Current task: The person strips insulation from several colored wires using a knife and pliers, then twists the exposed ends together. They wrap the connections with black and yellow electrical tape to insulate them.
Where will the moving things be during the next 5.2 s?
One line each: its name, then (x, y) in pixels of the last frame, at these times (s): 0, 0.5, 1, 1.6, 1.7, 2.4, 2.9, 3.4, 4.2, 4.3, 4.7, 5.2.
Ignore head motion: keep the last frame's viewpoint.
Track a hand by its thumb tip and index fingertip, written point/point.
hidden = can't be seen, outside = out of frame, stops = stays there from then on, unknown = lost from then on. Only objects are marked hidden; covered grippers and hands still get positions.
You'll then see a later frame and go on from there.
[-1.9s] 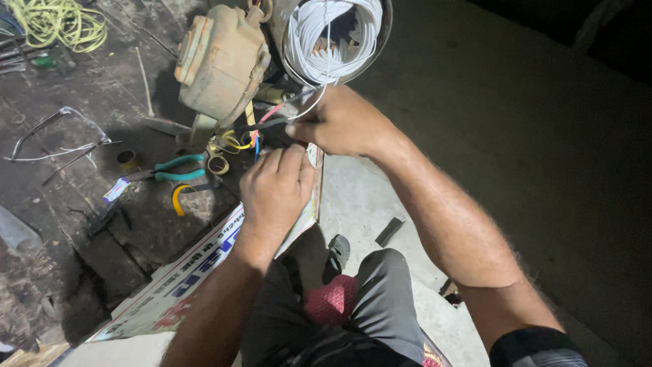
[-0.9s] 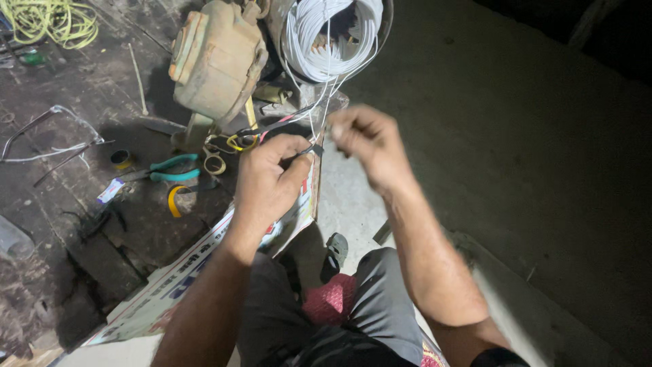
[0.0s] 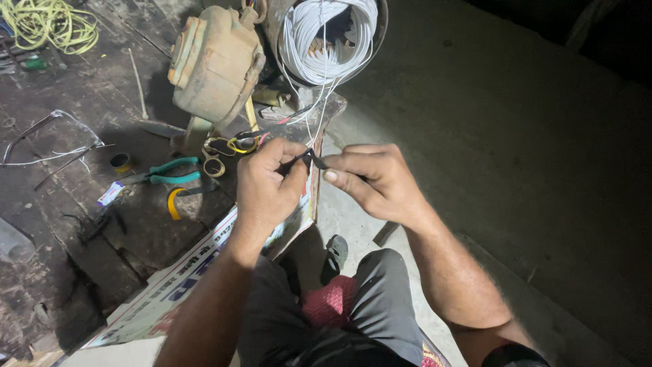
spliced blue and white wire: (293, 160) (253, 154) (294, 157) (298, 150) (296, 152) (293, 151) (301, 151) (300, 151) (295, 154) (296, 157) (256, 150) (297, 149)
black tape strip: (316, 159) (294, 143) (307, 154) (309, 139) (306, 132) (299, 145) (307, 147) (307, 149) (310, 148) (303, 149) stops
right hand: (325, 176)/(321, 164) (293, 137)/(298, 135) (315, 167)/(305, 159) (328, 131)/(328, 142) (315, 119)/(320, 135) (318, 127)/(322, 128) (322, 116)/(324, 125) (314, 109)/(323, 113) (317, 153)/(319, 142) (304, 138)/(307, 130) (301, 126)/(307, 122) (322, 138)/(321, 124)

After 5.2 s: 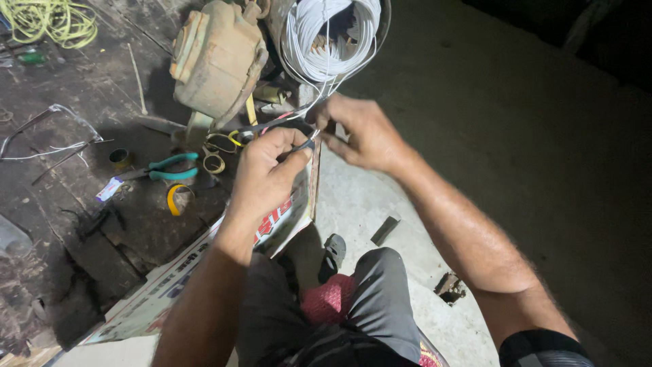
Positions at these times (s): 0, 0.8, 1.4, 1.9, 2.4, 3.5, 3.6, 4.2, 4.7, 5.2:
spliced blue and white wire: (300, 148) (259, 147) (300, 144) (305, 146) (309, 140) (312, 146) (303, 146) (301, 145) (299, 157) (308, 150)
left hand: (307, 152)/(308, 145) (300, 144)/(297, 144) (307, 150)/(308, 145) (309, 156)/(314, 147) (306, 146)/(308, 139) (303, 149)/(305, 135) (306, 156)/(312, 144) (290, 129)/(289, 132) (291, 163)/(284, 132) (302, 154)/(301, 144)
right hand: (324, 137)/(323, 123) (295, 133)/(292, 122) (313, 145)/(312, 132) (319, 141)/(318, 136) (315, 140)/(315, 135) (317, 141)/(314, 140) (316, 141)/(315, 141) (314, 155)/(305, 138) (321, 149)/(311, 146) (317, 144)/(311, 144)

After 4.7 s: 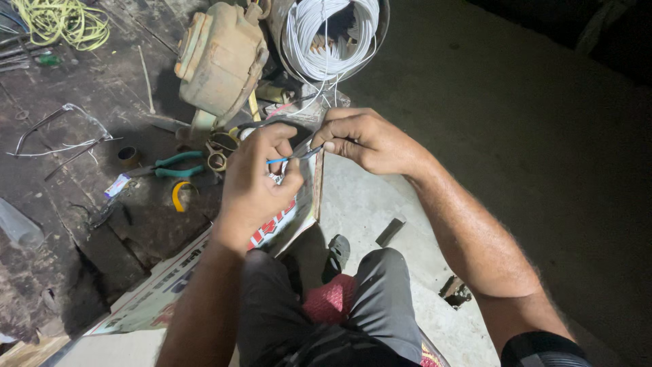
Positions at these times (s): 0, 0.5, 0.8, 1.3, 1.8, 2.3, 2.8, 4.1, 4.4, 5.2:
left hand: (295, 162)/(288, 132) (306, 153)/(305, 143) (315, 166)/(316, 162) (299, 133)/(297, 136) (305, 164)/(296, 131) (311, 164)/(315, 158) (300, 147)/(291, 142) (316, 171)/(320, 162) (305, 154)/(300, 149) (298, 162)/(297, 145)

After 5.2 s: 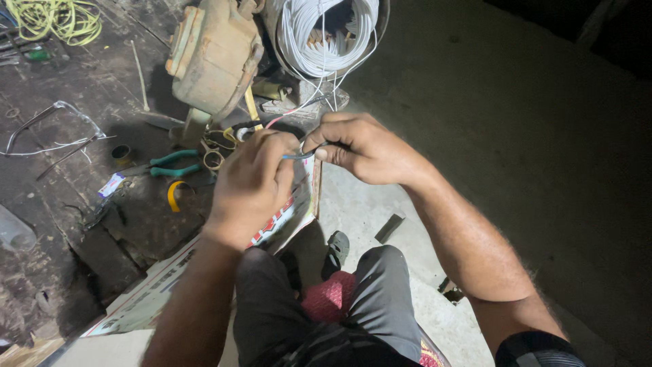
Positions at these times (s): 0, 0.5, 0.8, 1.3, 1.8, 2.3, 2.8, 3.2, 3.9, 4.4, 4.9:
spliced blue and white wire: (301, 156) (300, 150) (301, 150) (303, 157) (309, 146) (309, 153) (305, 153) (307, 164) stops
black tape strip with peel-off backing: (194, 185) (194, 185) (194, 185) (194, 185) (194, 185) (194, 185) (194, 185) (194, 185) (212, 187) (242, 196) (276, 207)
left hand: (294, 160)/(293, 142) (297, 167)/(309, 156) (298, 161)/(306, 156) (296, 162)/(290, 151) (300, 152)/(301, 141) (306, 157)/(300, 153) (311, 167)/(299, 149) (203, 209)/(193, 206) (228, 194)/(211, 179) (198, 175)/(191, 173) (277, 204)/(276, 197)
right hand: (316, 156)/(308, 148) (315, 147)/(308, 144) (313, 148)/(306, 146) (318, 152)/(313, 147) (317, 148)/(309, 142) (324, 151)/(312, 144) (312, 156)/(305, 140) (396, 165)/(397, 154) (349, 230)/(348, 225) (342, 236)/(340, 231) (330, 219)/(327, 210)

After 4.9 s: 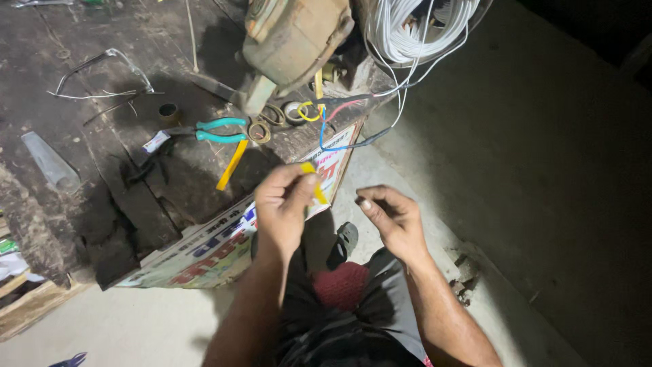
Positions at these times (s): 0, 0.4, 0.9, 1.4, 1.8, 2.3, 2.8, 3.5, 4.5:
black tape strip with peel-off backing: (314, 183) (362, 194) (374, 197) (376, 198) (375, 199) (376, 201) (376, 200) (377, 197) (381, 197)
yellow tape backing strip: (314, 183) (363, 194) (376, 196) (385, 195) (376, 199) (376, 203) (376, 201) (377, 198) (380, 198)
left hand: (313, 181)/(312, 173) (360, 204)/(353, 179) (362, 203)/(364, 202) (370, 208)/(371, 206) (371, 211)/(372, 209) (372, 214)/(372, 212) (372, 211)/(372, 209) (374, 208)/(373, 207) (376, 207)/(377, 206)
right hand: (362, 205)/(359, 195) (364, 199)/(358, 189) (379, 199)/(370, 192) (379, 204)/(376, 197) (378, 206)/(382, 196) (380, 209)/(390, 200) (379, 209)/(390, 200) (381, 204)/(393, 194) (384, 204)/(396, 195)

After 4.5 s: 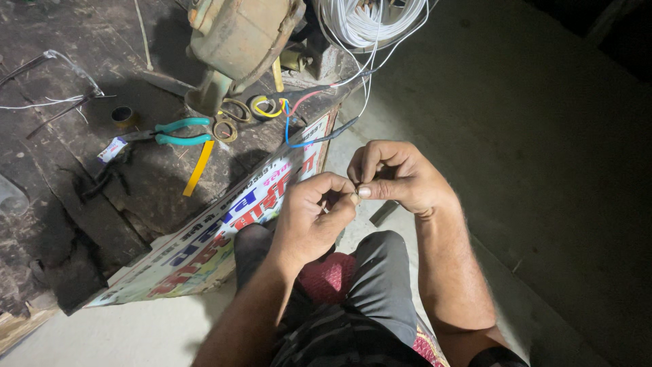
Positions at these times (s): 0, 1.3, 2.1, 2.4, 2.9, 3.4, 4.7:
black tape strip with peel-off backing: (357, 189) (355, 191) (345, 187) (346, 189) (344, 191) (346, 190) (326, 169)
yellow tape backing strip: (357, 190) (355, 194) hidden hidden hidden hidden (360, 164)
left hand: (354, 199)/(355, 197) (352, 199)/(351, 197) (343, 191)/(336, 186) (339, 191)/(334, 185) (343, 192)/(332, 189) (345, 191)/(339, 191) (309, 174)/(308, 170)
right hand: (360, 196)/(372, 185) (360, 194)/(370, 184) (354, 194)/(343, 183) (354, 196)/(344, 182) (353, 200)/(342, 180) (357, 195)/(349, 188) (380, 165)/(377, 165)

